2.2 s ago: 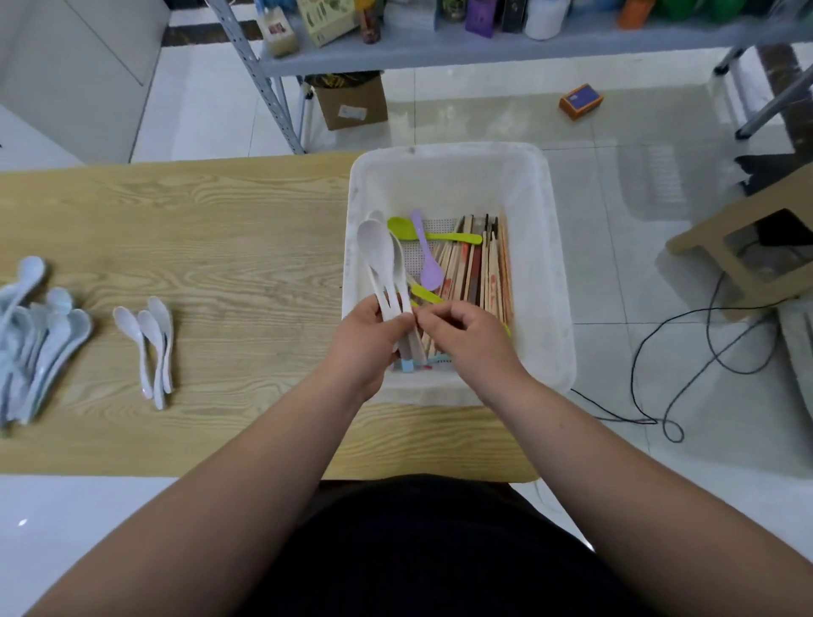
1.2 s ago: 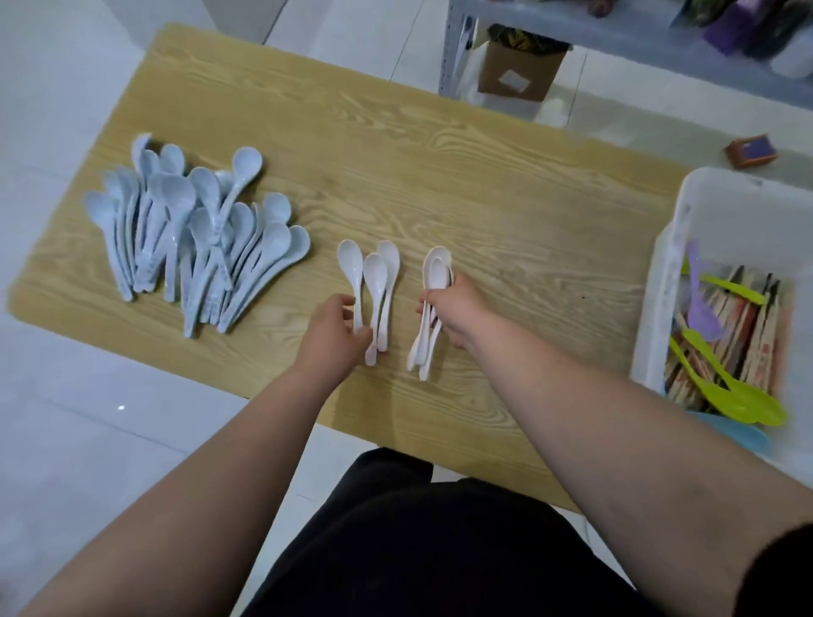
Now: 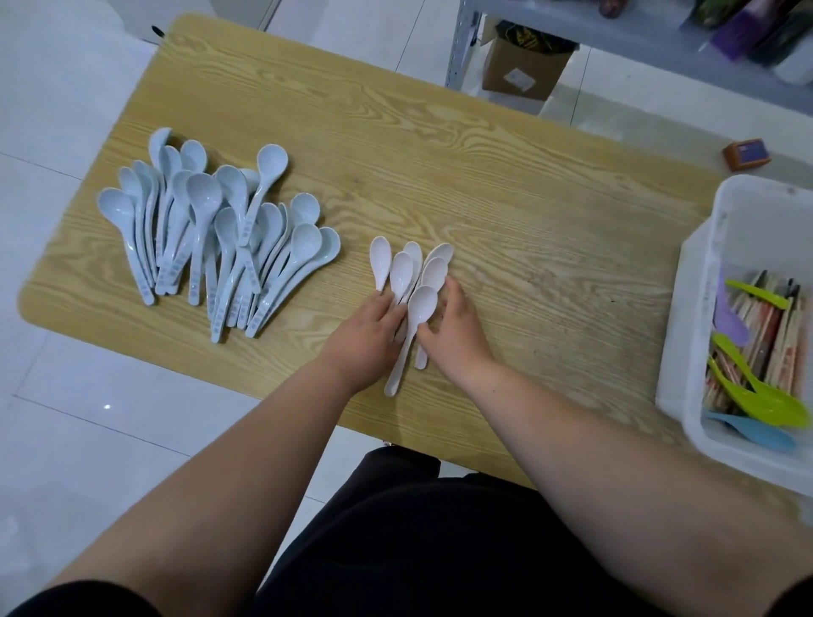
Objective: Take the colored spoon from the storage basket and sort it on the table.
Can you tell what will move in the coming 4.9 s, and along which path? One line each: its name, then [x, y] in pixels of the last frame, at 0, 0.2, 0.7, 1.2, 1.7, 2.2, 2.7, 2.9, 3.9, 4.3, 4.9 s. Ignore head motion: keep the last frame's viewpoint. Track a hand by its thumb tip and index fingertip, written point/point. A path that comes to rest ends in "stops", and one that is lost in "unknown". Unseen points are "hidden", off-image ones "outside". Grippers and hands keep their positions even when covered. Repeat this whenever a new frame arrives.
lime green spoons: [752, 385] [752, 385] [752, 385] [752, 385] [757, 401] [777, 393] [743, 339] [758, 336] [759, 358] [792, 374] outside
white plastic storage basket: [750, 328] [750, 328] [750, 328] [771, 335] [781, 335] [798, 340] [789, 338] stops
left hand: [396, 342]/[400, 308] [397, 340]/[399, 302] [503, 357]/[512, 323] [735, 410]/[725, 397] [725, 375]/[741, 357] [741, 374]/[742, 367] [744, 350]/[747, 346] [763, 347]/[757, 351] [746, 365]/[768, 367] [793, 375]/[800, 375] outside
right hand: [416, 321]/[443, 278] [421, 330]/[435, 288] [586, 358]/[574, 331] outside/[803, 438] outside/[805, 454] outside/[804, 438] [801, 374]/[795, 376] [801, 335]/[794, 312] outside outside outside

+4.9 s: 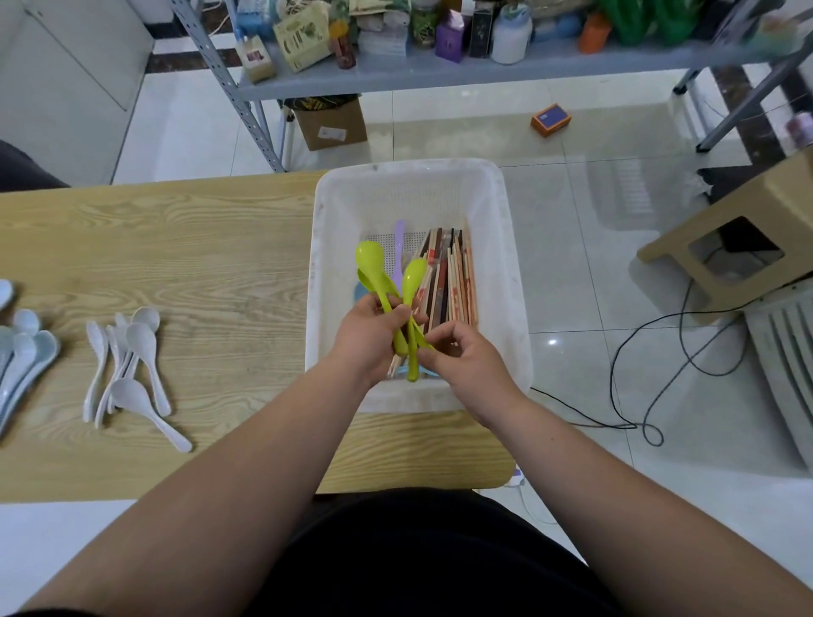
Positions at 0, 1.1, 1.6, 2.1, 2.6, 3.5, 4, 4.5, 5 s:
three white spoons: [108, 368] [108, 368] [106, 358] [107, 347] [100, 341] [101, 364] stops
lime green spoons: [396, 299] [206, 332] [225, 320] [206, 331] [200, 333] [212, 341] stops
bunch of blue and purple spoons: [413, 365] [413, 365] [413, 365] [413, 365] [413, 365] [413, 365] [433, 370] [429, 367] [391, 304]
left hand: [406, 312]/[402, 305] [204, 360]/[209, 369] [156, 433]/[160, 378] [148, 395]/[151, 355] [145, 390]/[151, 347] [376, 362]/[386, 350] [417, 368]/[416, 366] [418, 364]/[418, 363] [397, 318]/[394, 305]
right hand: [418, 354]/[426, 346] [164, 344]/[201, 336] [222, 343]/[239, 329] [212, 356]/[228, 317] [222, 364]/[215, 322] [445, 359]/[444, 350] [447, 356]/[445, 347] [437, 353]/[444, 328] [438, 339]/[440, 352]

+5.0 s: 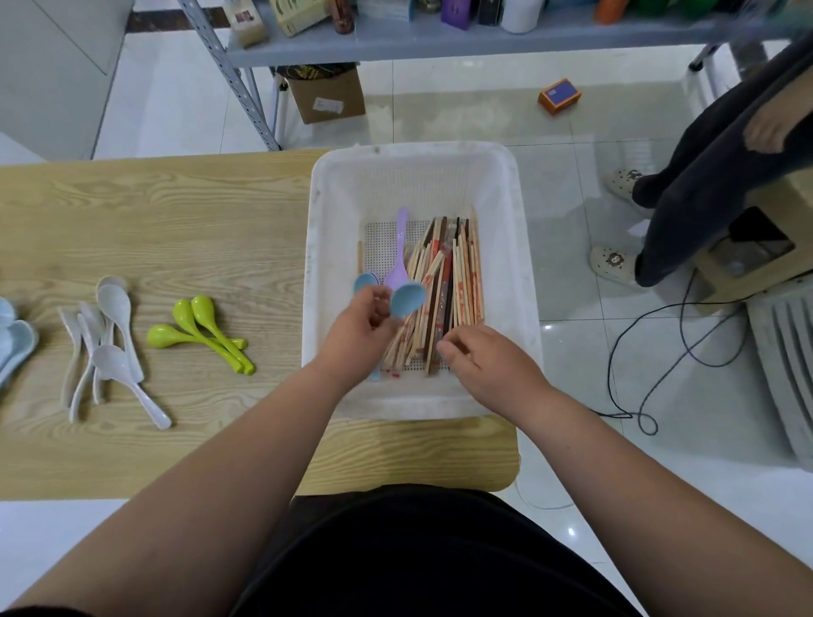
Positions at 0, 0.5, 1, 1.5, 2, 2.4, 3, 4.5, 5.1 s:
bunch of blue and purple spoons: [391, 303] [379, 283] [384, 278] [374, 308] [361, 317] [327, 313] [317, 319] [244, 347] [225, 302]
purple spoon: [400, 251] [400, 251] [400, 251] [400, 251] [400, 251] [400, 251] [389, 259] [255, 324] [232, 298]
left hand: [397, 316]/[395, 302] [372, 283]/[360, 264] [379, 272]/[371, 265] [366, 284]/[365, 295] [359, 325]/[364, 315] [330, 324]/[342, 308] [319, 315]/[321, 299] [260, 339]/[256, 323] [158, 364]/[152, 333]
right hand: [441, 341]/[443, 354] [433, 359]/[441, 362] [434, 359]/[441, 362] [407, 342]/[401, 336] [371, 336]/[364, 338] [341, 333]/[348, 333] [408, 293]/[393, 277] [266, 386]/[268, 383] [231, 337]/[240, 340]

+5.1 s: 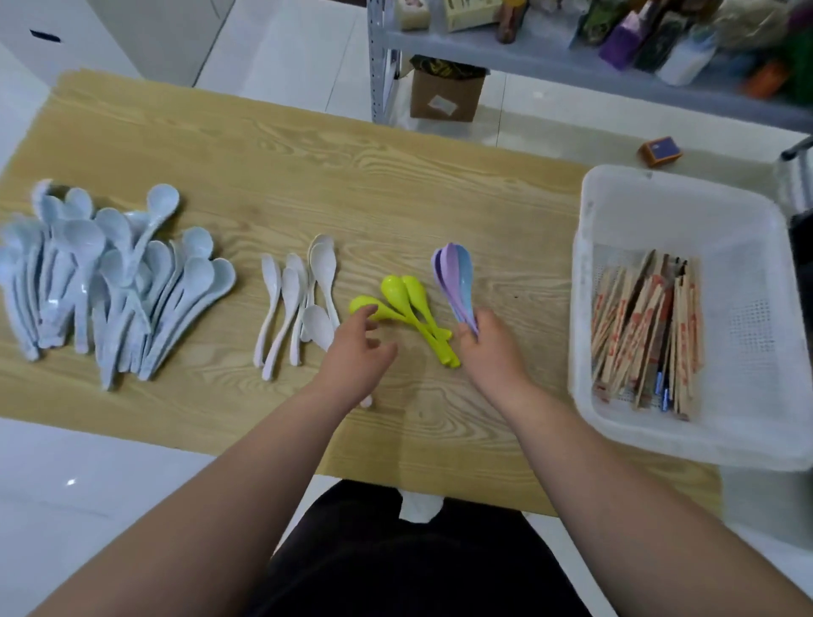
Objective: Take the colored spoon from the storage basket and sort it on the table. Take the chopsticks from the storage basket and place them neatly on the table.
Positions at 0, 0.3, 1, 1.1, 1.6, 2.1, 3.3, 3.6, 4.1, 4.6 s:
three white spoons: [282, 312] [282, 312] [266, 297] [264, 297] [270, 292] [279, 305] stops
lime green spoons: [406, 315] [417, 301] [397, 292] [386, 299] [377, 311] [387, 307] [391, 321] stops
bunch of blue and purple spoons: [457, 290] [445, 290] [430, 286] [423, 291] [415, 299] [428, 300] [431, 321] stops
purple spoon: [455, 286] [439, 286] [431, 289] [424, 299] [413, 307] [426, 304] [425, 324] stops
white plastic storage basket: [690, 312] [690, 312] [690, 312] [690, 312] [690, 312] [690, 312] [679, 320] [690, 329] [680, 325] [682, 326]
bunch of wooden chopsticks: [614, 324] [614, 324] [614, 324] [614, 324] [614, 324] [614, 324] [614, 324] [614, 324] [641, 321] [648, 321]
left hand: [393, 341]/[376, 305] [400, 323]/[393, 281] [333, 351]/[337, 311] [325, 353]/[332, 310] [317, 359]/[315, 307] [330, 357]/[326, 304] [630, 407]/[615, 369] [655, 410]/[652, 369] [635, 355]/[598, 325] [630, 363]/[609, 342]
right hand: [461, 328]/[462, 332] [460, 321]/[465, 315] [412, 343]/[423, 302] [406, 352]/[412, 309] [395, 358]/[393, 315] [396, 348]/[411, 304] [753, 427]/[730, 427] [765, 437]/[745, 427] [764, 432]/[741, 431] [764, 432]/[741, 433]

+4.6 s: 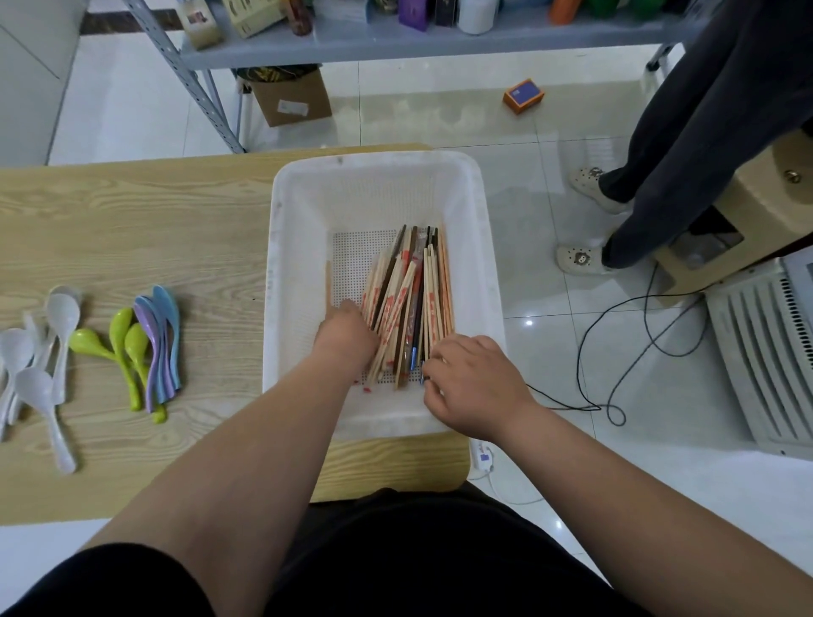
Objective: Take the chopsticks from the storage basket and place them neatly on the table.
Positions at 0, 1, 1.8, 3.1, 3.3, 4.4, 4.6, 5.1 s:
white plastic storage basket: [382, 290] [383, 294] [367, 299] [383, 293] [383, 293] [381, 296] [380, 297] [374, 298]
bunch of wooden chopsticks: [379, 290] [208, 280] [259, 353] [251, 364] stops
bunch of wrapped chopsticks: [394, 315] [394, 315] [394, 315] [395, 299] [399, 291] [202, 281] [197, 340] [231, 360]
left hand: [366, 335]/[348, 319] [214, 341]/[208, 343] [246, 398]/[250, 353] [394, 334]/[365, 316] [395, 331]/[370, 316] [221, 337]/[224, 333] [201, 386]/[200, 389] [236, 395]/[218, 381]
right hand: [432, 378]/[439, 381] [308, 404]/[328, 392] [314, 401]/[335, 426] [419, 385]/[437, 397] [420, 385]/[440, 399] [328, 402]/[349, 400] [307, 402]/[332, 419] [320, 397]/[340, 419]

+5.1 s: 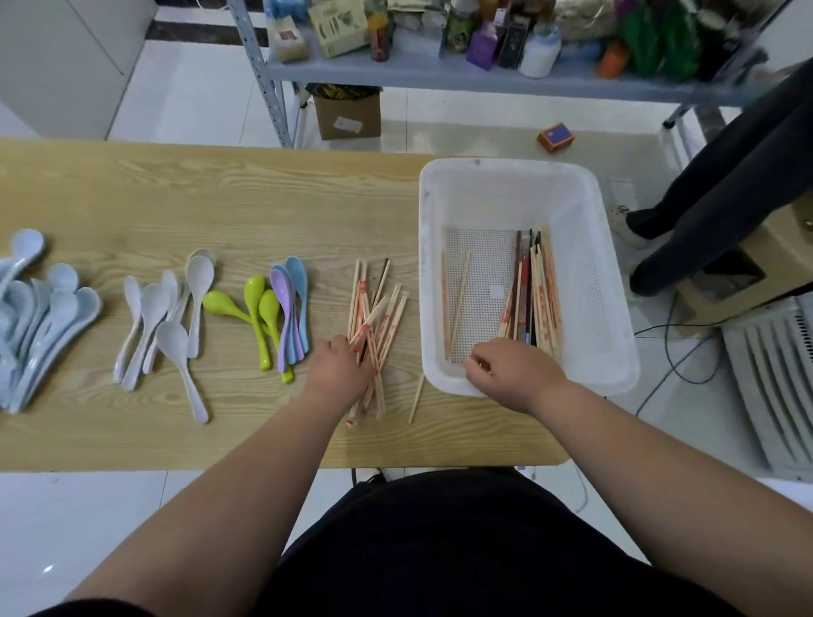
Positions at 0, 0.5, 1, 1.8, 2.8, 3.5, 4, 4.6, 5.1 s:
bunch of brown and pale chopsticks: [513, 293] [513, 293] [513, 293] [513, 293] [508, 301] [506, 286] [483, 289] [342, 313] [360, 314]
left hand: [366, 361]/[343, 349] [364, 373]/[348, 340] [369, 361]/[347, 330] [488, 312]/[456, 286] [510, 319]/[498, 316] [494, 320]/[483, 315] [491, 308]/[488, 307] [349, 336]/[336, 346] [361, 371]/[339, 326]
right hand: [469, 360]/[487, 380] [469, 360]/[488, 380] [532, 347]/[535, 354] [554, 354]/[555, 361] [560, 354]/[566, 362] [562, 353]/[566, 364] [555, 350]/[555, 361] [473, 361]/[493, 378] [478, 362]/[500, 381]

